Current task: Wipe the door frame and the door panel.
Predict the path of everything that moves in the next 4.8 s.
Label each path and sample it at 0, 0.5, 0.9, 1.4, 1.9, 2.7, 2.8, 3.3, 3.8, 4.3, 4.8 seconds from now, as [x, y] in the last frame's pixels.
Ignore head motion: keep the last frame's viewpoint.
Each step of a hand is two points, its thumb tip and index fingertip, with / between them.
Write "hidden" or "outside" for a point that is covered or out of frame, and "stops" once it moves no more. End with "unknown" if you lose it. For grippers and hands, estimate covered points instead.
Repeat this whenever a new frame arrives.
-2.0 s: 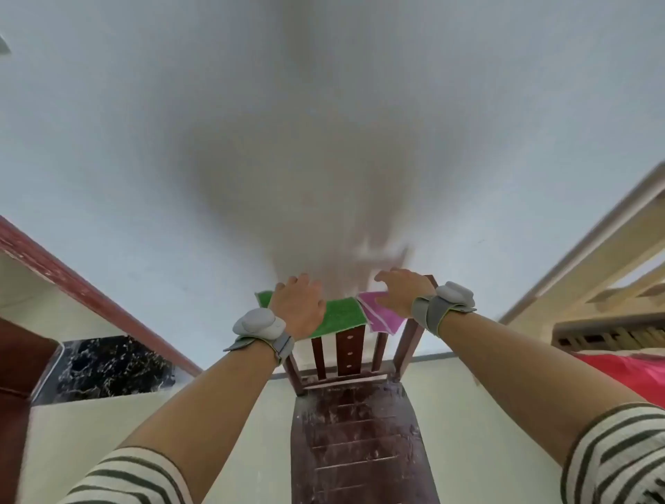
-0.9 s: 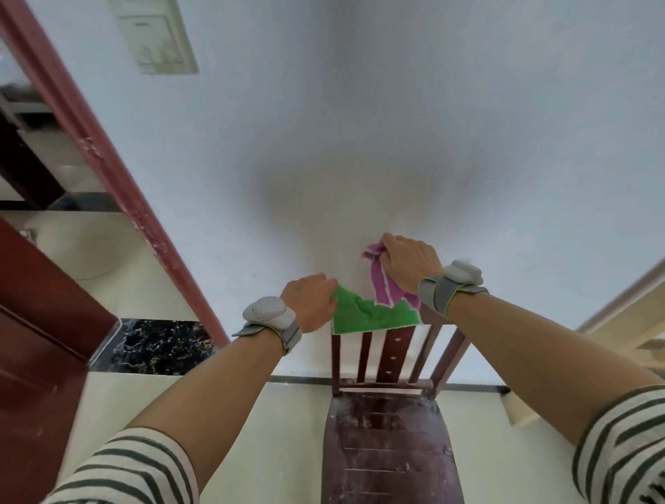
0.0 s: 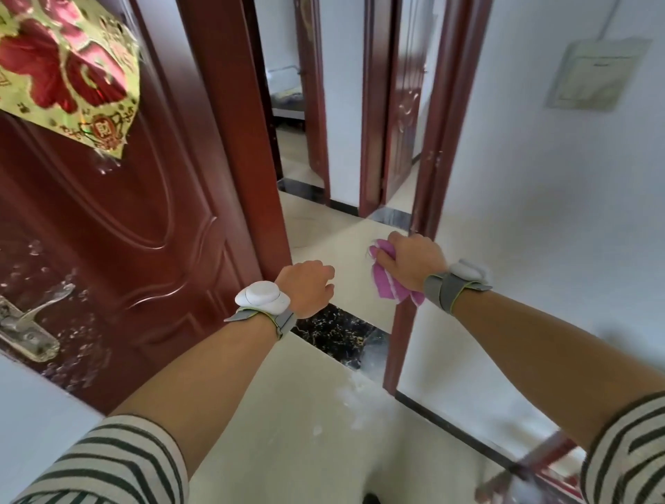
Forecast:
pink towel: [389, 276] [328, 192] [320, 172] [344, 160] [395, 161] [403, 158] [403, 157] [393, 140] [410, 130] [428, 136] [431, 132]
left hand: [333, 278]/[331, 271] [288, 190]/[286, 193] [288, 168]/[289, 170] [327, 148]/[332, 149] [384, 136]/[384, 141] [434, 135]/[439, 138] [435, 135]/[440, 139] [445, 134]/[446, 139] [445, 123]/[450, 126] [447, 120]/[447, 122] [447, 120]/[443, 118]
right hand: [375, 247]/[395, 250] [319, 174]/[332, 178] [313, 156]/[325, 162] [346, 144]/[356, 153] [401, 147]/[409, 157] [418, 144]/[421, 154] [414, 147]/[420, 154] [407, 131]/[395, 131] [411, 119]/[413, 122] [413, 144]/[421, 139] [418, 139]/[426, 133]

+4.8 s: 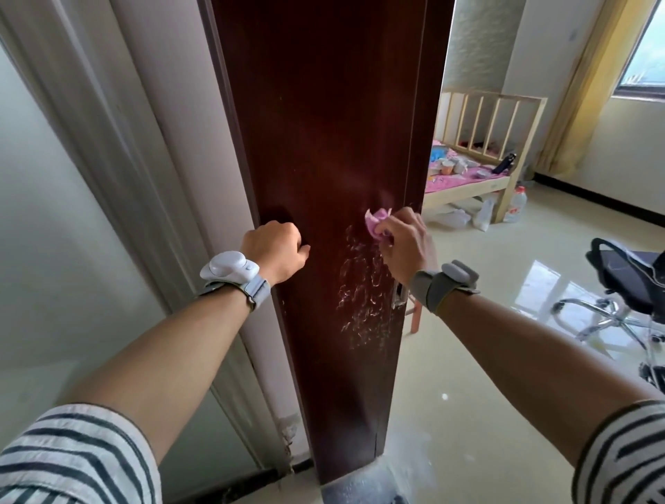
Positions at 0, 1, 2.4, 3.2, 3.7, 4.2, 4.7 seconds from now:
pink towel: [377, 223] [346, 276] [415, 189] [430, 224] [420, 252] [412, 258] [397, 232]
left hand: [309, 241]/[290, 257] [299, 250]/[277, 258] [343, 213]/[356, 185] [345, 209]/[356, 182] [338, 213]/[354, 185] [331, 216]/[349, 189] [331, 216]/[349, 188]
right hand: [387, 240]/[378, 231] [354, 284]/[345, 279] [417, 196]/[412, 191] [443, 240]/[429, 230] [429, 257]/[419, 257] [415, 265]/[409, 261] [407, 245]/[395, 237]

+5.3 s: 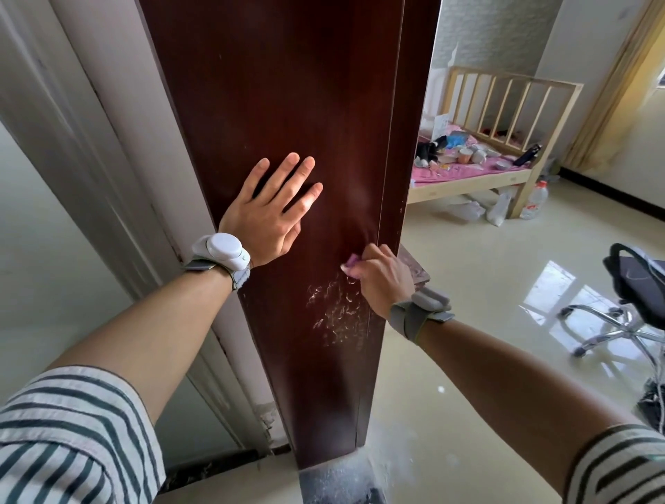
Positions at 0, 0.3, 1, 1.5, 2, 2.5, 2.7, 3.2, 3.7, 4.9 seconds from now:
pink towel: [351, 266] [361, 233] [356, 291] [341, 301] [318, 302] [297, 324] [313, 318] [339, 305] [351, 302] [311, 355]
left hand: [296, 205]/[317, 174] [296, 205]/[316, 175] [272, 221]/[295, 193] [274, 223]/[294, 194] [273, 221]/[294, 194] [274, 220]/[294, 194] [274, 220]/[293, 194] [271, 222]/[291, 195] [271, 219]/[290, 194] [269, 225]/[290, 198]
right hand: [354, 266]/[349, 269] [375, 248]/[358, 233] [362, 296]/[358, 280] [350, 293]/[340, 285] [326, 295]/[318, 286] [300, 318]/[293, 316] [316, 317]/[312, 304] [355, 293]/[357, 283] [358, 299]/[354, 290] [320, 353]/[315, 338]

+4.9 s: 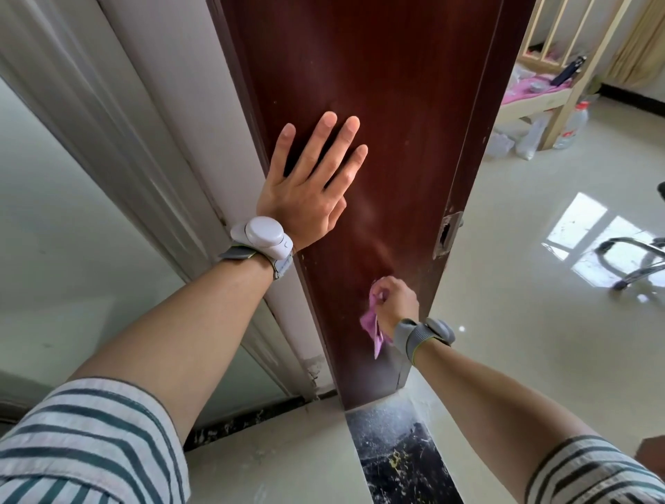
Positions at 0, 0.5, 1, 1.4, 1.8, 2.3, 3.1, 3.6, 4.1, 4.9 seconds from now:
pink towel: [373, 315] [371, 326] [420, 269] [424, 292] [398, 315] [384, 329] [423, 305] [512, 131] [468, 163] [474, 232]
left hand: [332, 174]/[358, 136] [332, 174]/[358, 136] [356, 183]/[373, 146] [356, 188]/[373, 147] [355, 185]/[372, 147] [355, 186]/[373, 146] [356, 189]/[374, 144] [409, 128]/[430, 80] [424, 105]/[438, 54] [427, 121]/[434, 60]
right hand: [382, 312]/[375, 297] [382, 314]/[371, 306] [430, 276]/[421, 263] [432, 300]/[426, 283] [411, 307]/[405, 297] [391, 327]/[388, 313] [426, 290]/[425, 294] [519, 113]/[521, 108] [477, 163]/[469, 161] [473, 207]/[472, 198]

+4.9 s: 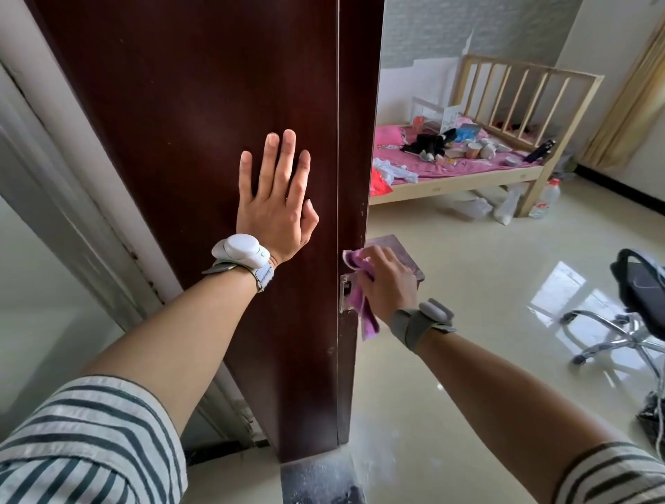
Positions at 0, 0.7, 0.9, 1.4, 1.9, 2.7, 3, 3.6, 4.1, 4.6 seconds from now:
pink towel: [359, 291] [351, 304] [351, 310] [350, 312] [354, 308] [357, 353] [334, 337] [338, 332] [336, 328] [343, 347]
left hand: [302, 190]/[297, 144] [301, 195]/[299, 150] [300, 199]/[299, 156] [300, 200]/[299, 157] [301, 205]/[300, 164] stops
right hand: [361, 267]/[361, 259] [367, 267]/[368, 275] [356, 272]/[358, 276] [351, 278]/[354, 276] [357, 284]/[354, 279] [355, 313]/[349, 313] [345, 309]/[341, 305] [347, 299]/[346, 299] [346, 297]/[345, 315] [344, 315]/[348, 328]

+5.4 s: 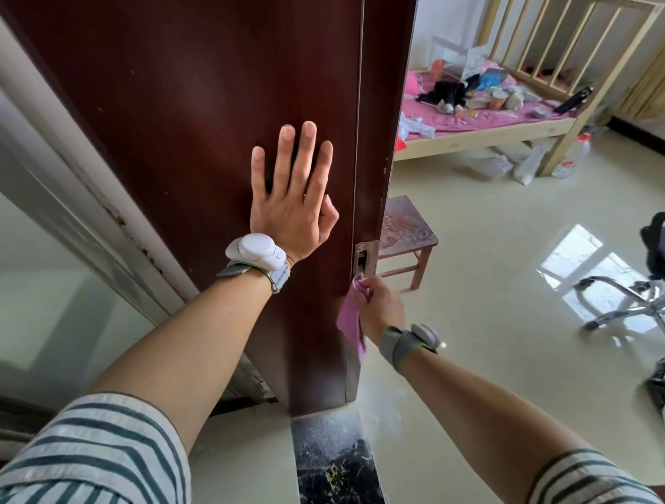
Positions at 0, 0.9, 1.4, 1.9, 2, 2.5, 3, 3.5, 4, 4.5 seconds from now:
pink towel: [352, 314] [367, 325] [370, 342] [342, 323] [347, 314] [331, 321] [321, 329] [328, 332] [339, 328] [380, 301]
left hand: [317, 184]/[315, 135] [318, 192]/[322, 147] [317, 207]/[330, 166] [315, 204]/[324, 163] [321, 207]/[332, 166] [290, 220]/[314, 189] [298, 232]/[316, 201] [292, 242]/[313, 220] [278, 242]/[299, 223] [303, 245]/[316, 227]
right hand: [357, 284]/[358, 288] [379, 302]/[380, 297] [385, 317]/[379, 328] [358, 300]/[356, 298] [366, 299]/[366, 292] [338, 312]/[331, 306] [341, 318]/[340, 312] [344, 320]/[349, 318] [355, 308]/[355, 310] [390, 283]/[394, 277]

